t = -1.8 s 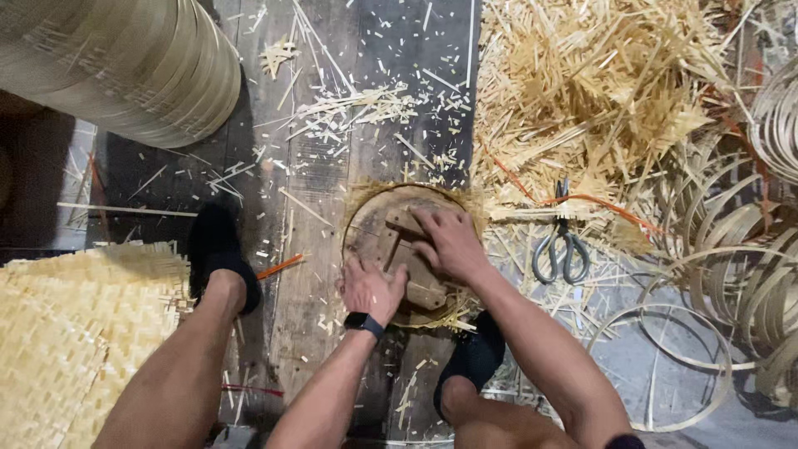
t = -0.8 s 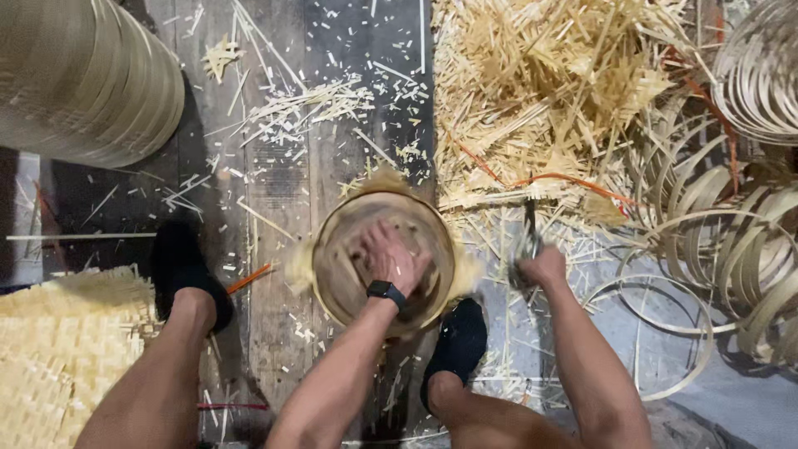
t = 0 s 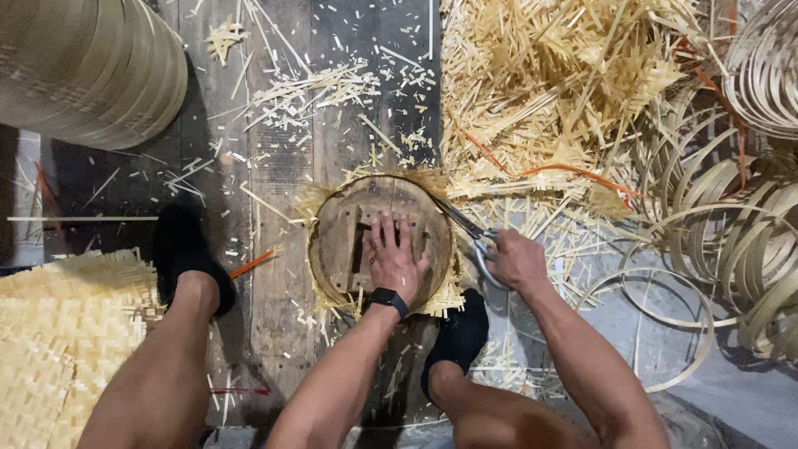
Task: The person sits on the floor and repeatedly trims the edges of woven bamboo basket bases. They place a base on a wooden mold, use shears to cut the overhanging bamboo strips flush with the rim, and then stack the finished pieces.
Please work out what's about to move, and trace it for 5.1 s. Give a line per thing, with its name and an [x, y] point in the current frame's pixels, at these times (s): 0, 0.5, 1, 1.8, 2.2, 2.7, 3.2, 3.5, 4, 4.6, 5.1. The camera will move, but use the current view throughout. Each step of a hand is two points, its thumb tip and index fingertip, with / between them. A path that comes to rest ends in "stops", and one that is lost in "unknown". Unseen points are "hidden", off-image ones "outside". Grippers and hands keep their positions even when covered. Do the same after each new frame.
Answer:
metal shears: [478, 237] [477, 227] [476, 227] [477, 234] [471, 232] [463, 225] [462, 223] [444, 216] [444, 217] [460, 227] [465, 224]
round wooden mold: [382, 243] [386, 248] [385, 251] [380, 261] [379, 266] [374, 267] [371, 264] [372, 264] [369, 266] [372, 261] [372, 260]
round woven bamboo tray: [382, 244] [386, 250] [385, 252] [380, 261] [379, 266] [374, 267] [371, 264] [372, 264] [369, 266] [372, 261] [372, 260]
left hand: [426, 259]/[402, 216] [421, 278]/[417, 228] [408, 293]/[420, 246] [419, 303]/[395, 248] [403, 316]/[398, 257] [404, 299]/[391, 249] [418, 278]/[379, 230] [421, 282]/[382, 232] [401, 310]/[397, 249] [401, 308]/[394, 258] [428, 291]/[391, 243]
right hand: [474, 255]/[498, 247] [476, 238]/[490, 222] [473, 235]/[494, 207] [494, 242]/[498, 231] [485, 234]/[490, 234] [473, 235]/[488, 227] [476, 235]/[484, 226] [457, 224]/[463, 210] [451, 225]/[464, 217] [469, 243]/[490, 231] [478, 241]/[492, 227]

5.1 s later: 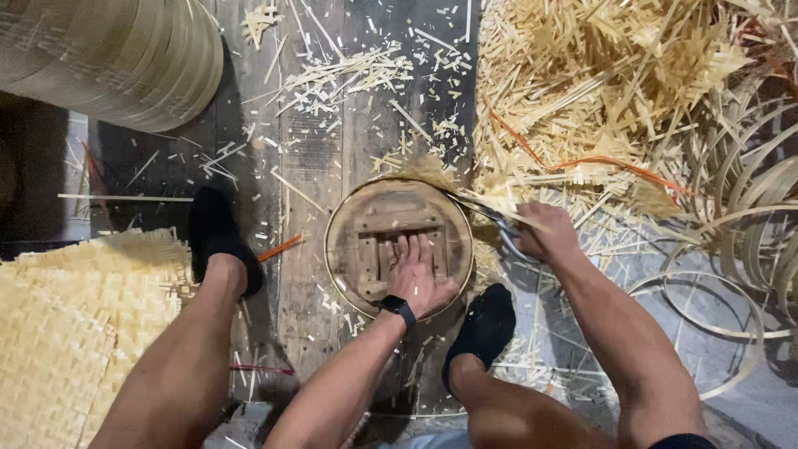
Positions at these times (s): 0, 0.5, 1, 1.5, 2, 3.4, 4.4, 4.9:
metal shears: [496, 218] [498, 220] [494, 214] [503, 212] [490, 214] [580, 188] stops
round wooden mold: [399, 249] [404, 249] [406, 253] [401, 255] [402, 259] [409, 256] [417, 218] [415, 228]
round woven bamboo tray: [399, 249] [404, 250] [405, 253] [400, 255] [401, 259] [409, 256] [417, 218] [415, 228]
left hand: [453, 284]/[418, 234] [443, 300]/[429, 244] [424, 319]/[430, 256] [402, 324]/[428, 267] [388, 316]/[420, 282] [366, 209]/[348, 207] [391, 281]/[388, 284] [374, 270]/[370, 268]
right hand: [508, 237]/[524, 223] [504, 243]/[530, 225] [498, 230]/[528, 221] [515, 226]/[526, 214] [505, 224]/[517, 223] [476, 261]/[478, 261] [483, 247]/[483, 246] [484, 244]/[500, 232]

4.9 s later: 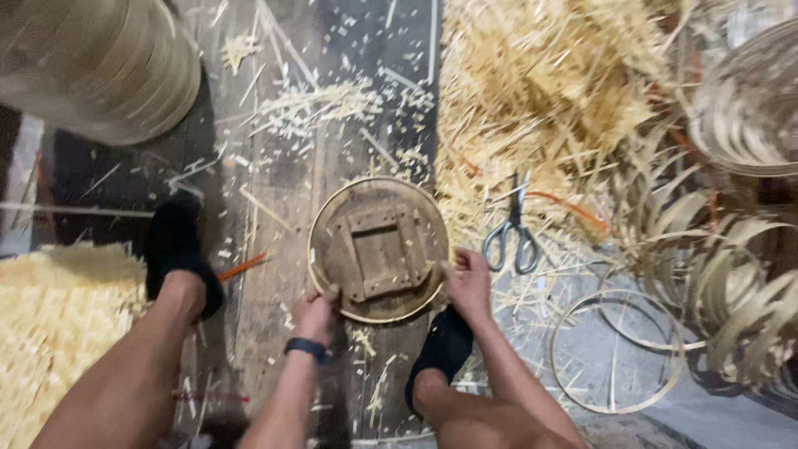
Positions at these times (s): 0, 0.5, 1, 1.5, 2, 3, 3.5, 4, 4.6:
round wooden mold: [379, 249] [434, 225] [493, 253] [460, 261] [374, 215] stops
round woven bamboo tray: [379, 249] [419, 202] [479, 228] [328, 156] [388, 230] outside outside hidden hidden
square woven bamboo mat: [44, 349] [44, 349] [44, 349] [44, 349] [44, 349] [44, 349] [44, 349] [44, 349] outside
left hand: [337, 291]/[332, 289] [388, 238]/[374, 214] [481, 282]/[465, 228] [244, 138]/[244, 138] [317, 183]/[313, 177] [137, 16]/[166, 6] outside outside [115, 335]/[12, 332]
right hand: [444, 265]/[459, 254] [428, 218]/[423, 213] [514, 236]/[469, 209] [512, 262]/[469, 242] [461, 296]/[461, 293] [443, 276]/[447, 275] [429, 265]/[433, 266] [433, 273]/[436, 273] [436, 269]/[441, 267]

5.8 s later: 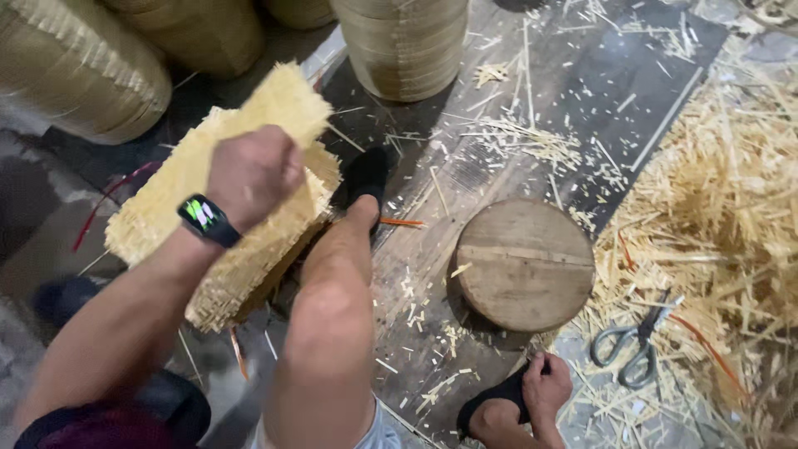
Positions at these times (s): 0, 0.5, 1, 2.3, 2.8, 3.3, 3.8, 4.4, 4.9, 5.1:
square woven bamboo mat: [224, 181] [564, 235] [526, 276] [527, 272] [504, 283] [501, 272] [526, 286] stops
thin bamboo hoop: outside outside outside outside outside outside [701, 286] [587, 313] [586, 297] [563, 275]
left hand: [295, 153]/[286, 155] [526, 352]/[529, 340] [469, 237]/[454, 214] [456, 255]/[449, 247] [448, 256]/[436, 249] [456, 247]/[441, 204] [552, 232]/[578, 251] [496, 225]/[483, 253] [480, 230]/[474, 257] [468, 222]/[472, 238]
right hand: [541, 353]/[543, 355] [594, 332]/[579, 321] [566, 356]/[568, 352] [503, 311]/[525, 283] [627, 442]/outside outside outside [771, 333]/[746, 369] [740, 360]/[696, 369] [686, 336]/[657, 331]

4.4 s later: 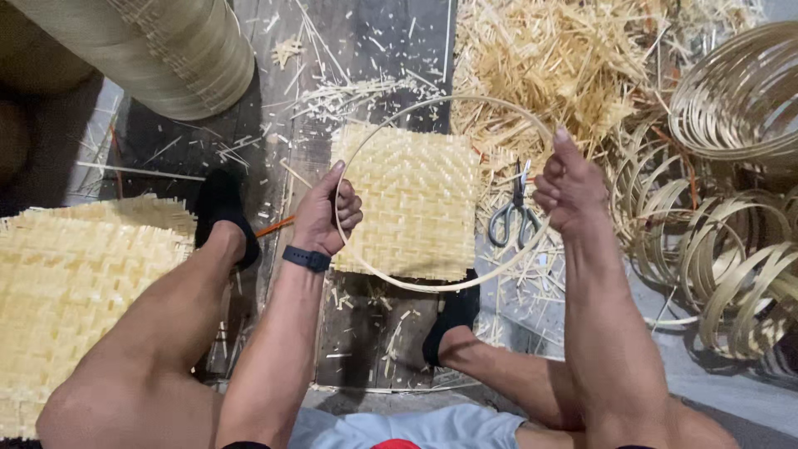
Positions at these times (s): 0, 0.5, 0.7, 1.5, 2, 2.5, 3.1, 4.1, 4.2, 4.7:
square woven bamboo mat: [403, 203] [403, 203] [403, 203] [403, 203] [403, 203] [403, 203] [407, 187] [412, 180] [416, 189] [416, 199]
thin bamboo hoop: [446, 193] [443, 181] [420, 173] [394, 217] [397, 217] [398, 217] [409, 210] [408, 209] [410, 214] [401, 220]
left hand: [336, 164]/[340, 195] [330, 176]/[339, 203] [317, 176]/[329, 187] [330, 218]/[321, 208] [331, 222]/[325, 216] [333, 221]/[328, 219] [404, 150]/[401, 142] [410, 140]/[395, 152] [410, 142]/[395, 155] [401, 149]/[392, 156]
right hand: [560, 130]/[559, 166] [558, 162]/[537, 187] [522, 166]/[505, 175] [458, 220]/[465, 216] [462, 219]/[467, 215] [463, 219]/[467, 217] [373, 278]/[380, 233] [448, 144]/[448, 151] [458, 161]/[456, 175] [459, 169]/[457, 170]

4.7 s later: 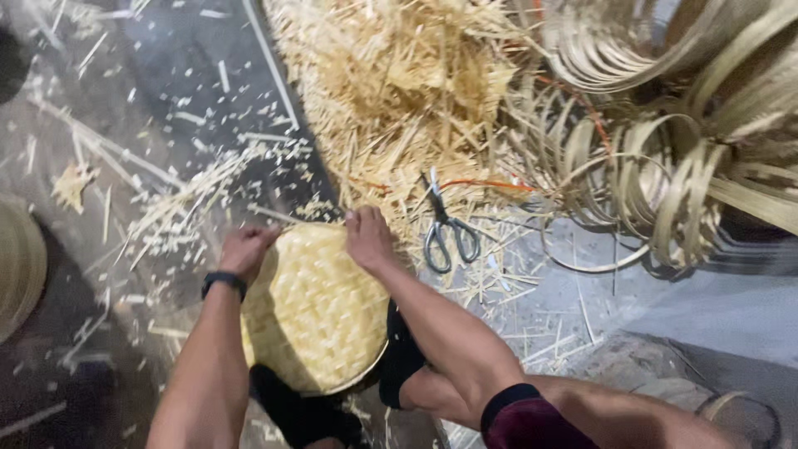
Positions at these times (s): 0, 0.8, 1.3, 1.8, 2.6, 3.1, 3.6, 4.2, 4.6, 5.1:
metal shears: [444, 224] [444, 224] [444, 224] [444, 224] [444, 224] [444, 224] [444, 224] [462, 273] [412, 273] [391, 258]
square woven bamboo mat: [315, 308] [313, 315] [311, 335] [315, 320] [328, 321] [313, 329] [330, 326] [322, 316] stops
thin bamboo hoop: [317, 309] [318, 312] [312, 312] [313, 291] [333, 313] [321, 317] [333, 320] [324, 309] stops
left hand: [276, 230]/[271, 240] [229, 305]/[243, 321] [243, 319]/[220, 324] [239, 315]/[236, 319] [229, 325]/[251, 318] [325, 331]/[271, 328] [318, 330]/[281, 306] [376, 306]/[340, 272] [377, 315]/[341, 274] [376, 325]/[348, 278]
right hand: [352, 227]/[351, 225] [219, 285]/[266, 266] [322, 289]/[333, 266] [409, 290]/[423, 280] [410, 243]/[397, 253] [330, 300]/[308, 266] [371, 292]/[360, 269] [460, 299]/[462, 298] [418, 289]/[432, 268] [403, 273]/[416, 256]

